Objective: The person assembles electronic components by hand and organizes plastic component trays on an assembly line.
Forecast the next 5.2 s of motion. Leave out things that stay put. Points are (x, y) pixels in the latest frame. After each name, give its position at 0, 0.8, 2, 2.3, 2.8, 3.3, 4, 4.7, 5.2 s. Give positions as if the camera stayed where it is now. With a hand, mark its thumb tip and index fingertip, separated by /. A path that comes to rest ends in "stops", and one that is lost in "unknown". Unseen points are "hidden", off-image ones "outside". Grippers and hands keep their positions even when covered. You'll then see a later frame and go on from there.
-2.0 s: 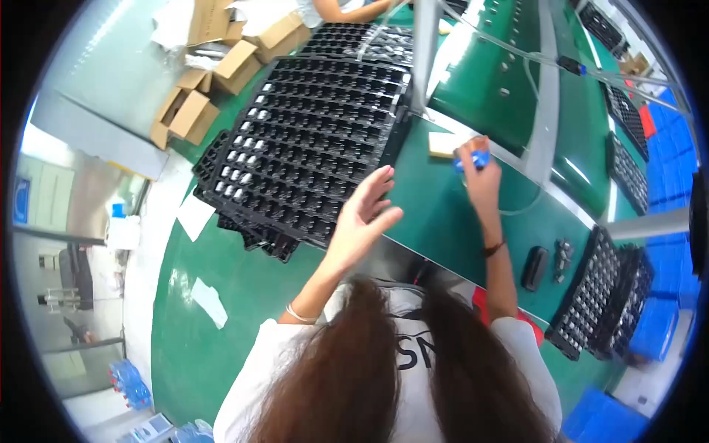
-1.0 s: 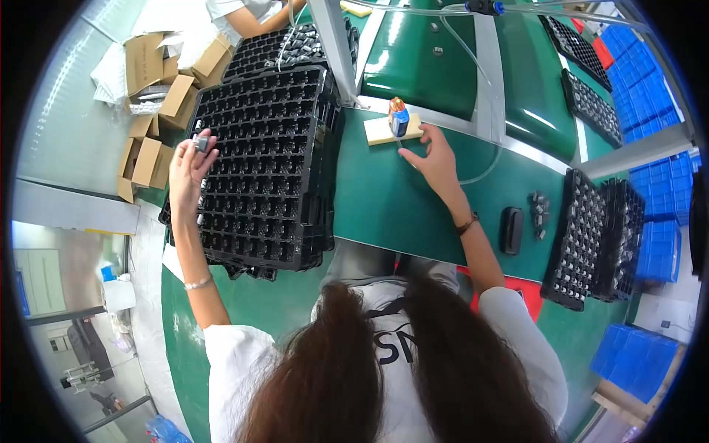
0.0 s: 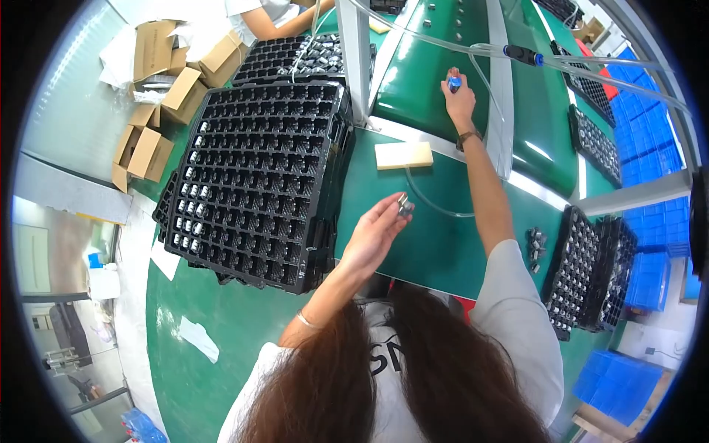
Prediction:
blue and orange handheld tester: (454, 82) (429, 205) (418, 143) (412, 147) (415, 149) (458, 87) (429, 184) (419, 145) (413, 144)
small gray plug component: hidden hidden hidden (196, 188) (344, 214) (401, 204) (404, 188) hidden hidden
left hand: (395, 206)/(406, 197) (394, 210)/(396, 194) (205, 189)/(196, 183) (197, 183)/(192, 185) (328, 210)/(345, 203) (393, 203)/(401, 194) (401, 198)/(401, 181) (199, 213)/(190, 210) (199, 204)/(196, 202)
right hand: (442, 84)/(456, 79) (421, 201)/(420, 186) (414, 162)/(443, 138) (430, 189)/(451, 170) (402, 159)/(424, 138) (445, 86)/(456, 88) (419, 183)/(413, 169) (403, 147)/(414, 140) (412, 181)/(437, 156)

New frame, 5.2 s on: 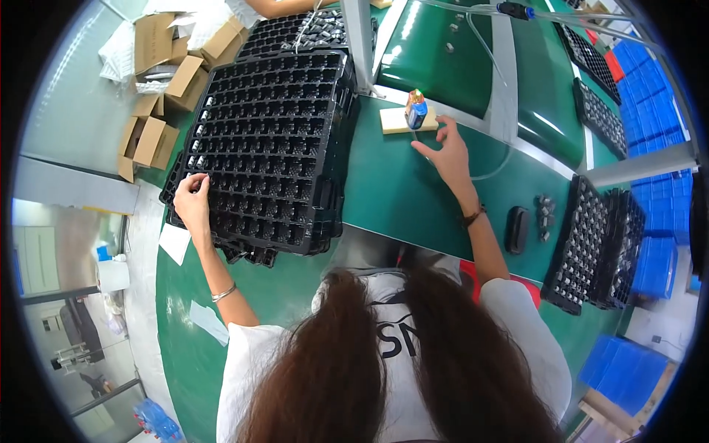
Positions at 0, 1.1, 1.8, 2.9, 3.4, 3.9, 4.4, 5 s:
blue and orange handheld tester: (417, 110) (417, 110) (419, 109) (431, 149) (436, 124) (418, 112) stops
small gray plug component: (198, 182) (387, 195) (397, 198) (403, 159) hidden hidden hidden hidden
small gray plug component: hidden hidden hidden hidden hidden (200, 201) (198, 196) (387, 197)
left hand: (204, 178)/(201, 176) (383, 195)/(391, 189) (393, 195)/(401, 190) (400, 163)/(403, 149) (333, 174)/(316, 147) (208, 198)/(201, 195) (190, 192)/(196, 189) (377, 191)/(393, 181)
right hand: (416, 145)/(440, 121) (407, 117)/(418, 105) (409, 114)/(420, 102) (420, 148)/(412, 135) (423, 126)/(424, 121) (403, 127)/(426, 102) (411, 133)/(431, 112) (407, 116)/(420, 102)

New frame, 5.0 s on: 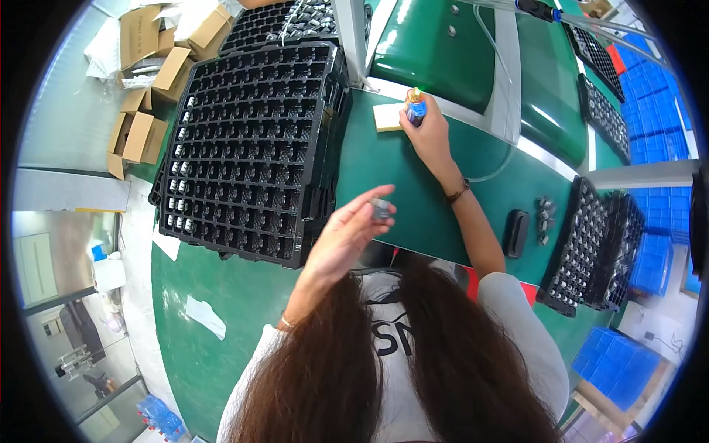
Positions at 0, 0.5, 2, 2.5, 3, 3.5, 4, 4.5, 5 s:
blue and orange handheld tester: (415, 106) (456, 49) (415, 177) (417, 103) (415, 110) (415, 106) (460, 48) (457, 99) (424, 177)
small gray plug component: (380, 208) (409, 210) (384, 183) hidden hidden hidden hidden hidden hidden
small gray plug component: hidden hidden hidden hidden (180, 232) (223, 209) (392, 181) (389, 159) (393, 184)
left hand: (368, 203)/(386, 189) (402, 205)/(416, 197) (384, 192)/(384, 174) (180, 228)/(169, 217) (188, 230)/(183, 225) (209, 206)/(221, 194) (382, 177)/(397, 167) (382, 164)/(387, 149) (395, 194)/(395, 174)
right hand: (401, 112)/(415, 96) (443, 51)/(455, 47) (393, 184)/(391, 165) (402, 107)/(413, 94) (414, 134)/(441, 104) (406, 121)/(426, 102) (448, 46)/(460, 44) (446, 90)/(441, 79) (412, 178)/(407, 160)

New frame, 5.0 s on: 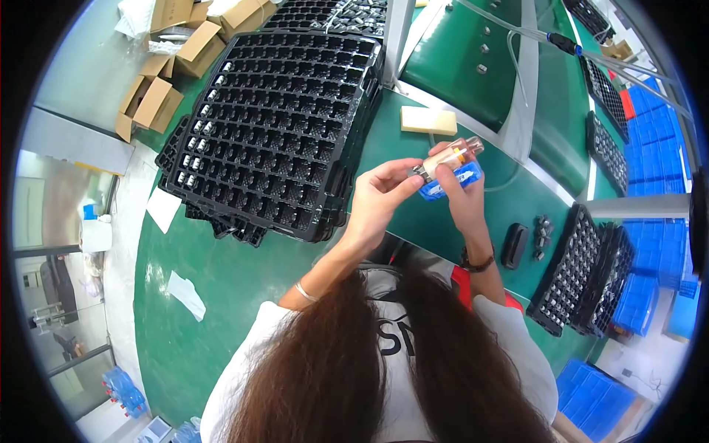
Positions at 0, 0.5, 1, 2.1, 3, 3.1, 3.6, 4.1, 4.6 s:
blue and orange handheld tester: (450, 169) (459, 123) (440, 118) (486, 67) (455, 159) (451, 161) (447, 115) (437, 116) (448, 97)
small gray plug component: hidden hidden (195, 151) (407, 178) (426, 164) (420, 164) hidden hidden hidden
small gray plug component: hidden hidden hidden hidden hidden hidden hidden (200, 124) (393, 187)
left hand: (421, 181)/(422, 165) (284, 161)/(277, 140) (200, 146)/(195, 145) (396, 172)/(414, 168) (423, 173)/(425, 155) (419, 174)/(420, 156) (214, 130)/(204, 123) (198, 122)/(199, 123) (375, 175)/(392, 175)
right hand: (439, 168)/(436, 153) (446, 118)/(452, 113) (425, 129)/(454, 110) (475, 63)/(486, 63) (446, 154)/(441, 141) (439, 157)/(435, 143) (433, 113)/(444, 107) (438, 149)/(463, 129) (434, 96)/(448, 87)

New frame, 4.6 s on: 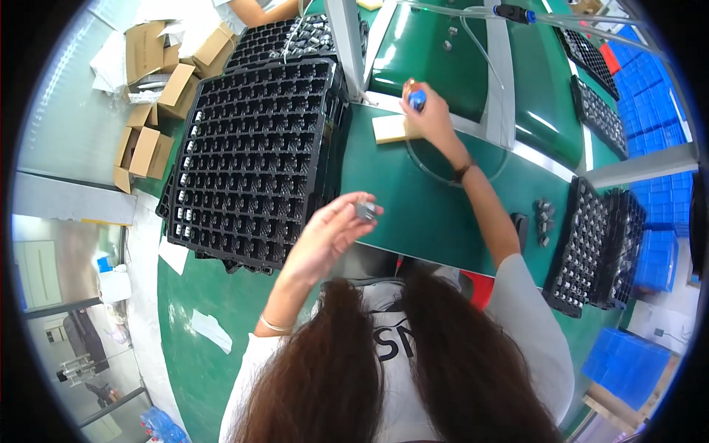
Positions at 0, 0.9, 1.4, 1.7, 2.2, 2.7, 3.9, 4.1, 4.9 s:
blue and orange handheld tester: (417, 97) (424, 155) (403, 176) (421, 119) (412, 122) (414, 121) (427, 139) (419, 167) (417, 117)
small gray plug component: (366, 210) (387, 175) (373, 195) hidden hidden hidden hidden hidden hidden
small gray plug component: hidden hidden hidden hidden (191, 126) (317, 203) (384, 172) (394, 182) hidden
left hand: (344, 203)/(365, 197) (382, 184)/(375, 155) (375, 208)/(358, 168) (201, 143)/(194, 137) (187, 125)/(184, 126) (300, 191)/(319, 188) (381, 177)/(383, 155) (389, 188)/(387, 163) (216, 134)/(209, 123)
right hand: (401, 100)/(415, 86) (417, 148)/(407, 132) (396, 172)/(392, 158) (405, 120)/(415, 109) (410, 149)/(437, 120) (401, 139)/(423, 113) (420, 134)/(411, 122) (410, 168)/(402, 152) (404, 120)/(415, 106)

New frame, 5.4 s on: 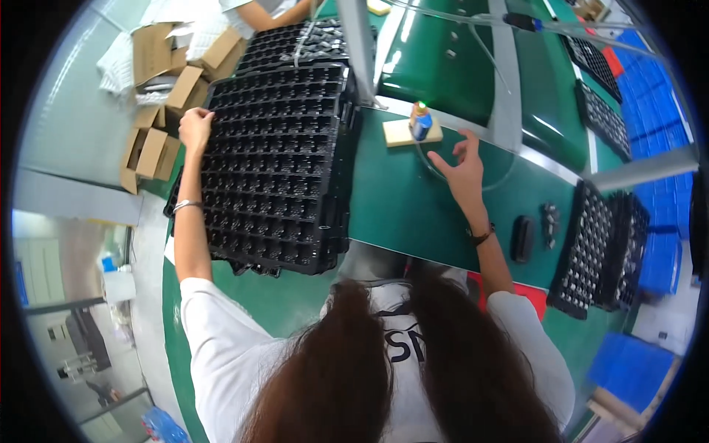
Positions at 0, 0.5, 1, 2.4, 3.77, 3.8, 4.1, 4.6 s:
blue and orange handheld tester: (421, 122) (426, 112) (462, 62) (417, 189) (409, 136) stops
small gray plug component: (209, 115) (304, 174) (399, 174) (391, 199) hidden hidden hidden hidden
left hand: (210, 113)/(205, 115) (289, 163)/(300, 163) (390, 171)/(403, 159) (393, 204)/(392, 187) unknown
right hand: (432, 155)/(461, 132) (412, 112)/(426, 101) (449, 62)/(463, 58) (408, 189)/(404, 180) (455, 151)/(479, 123) (475, 173)/(497, 138) unknown

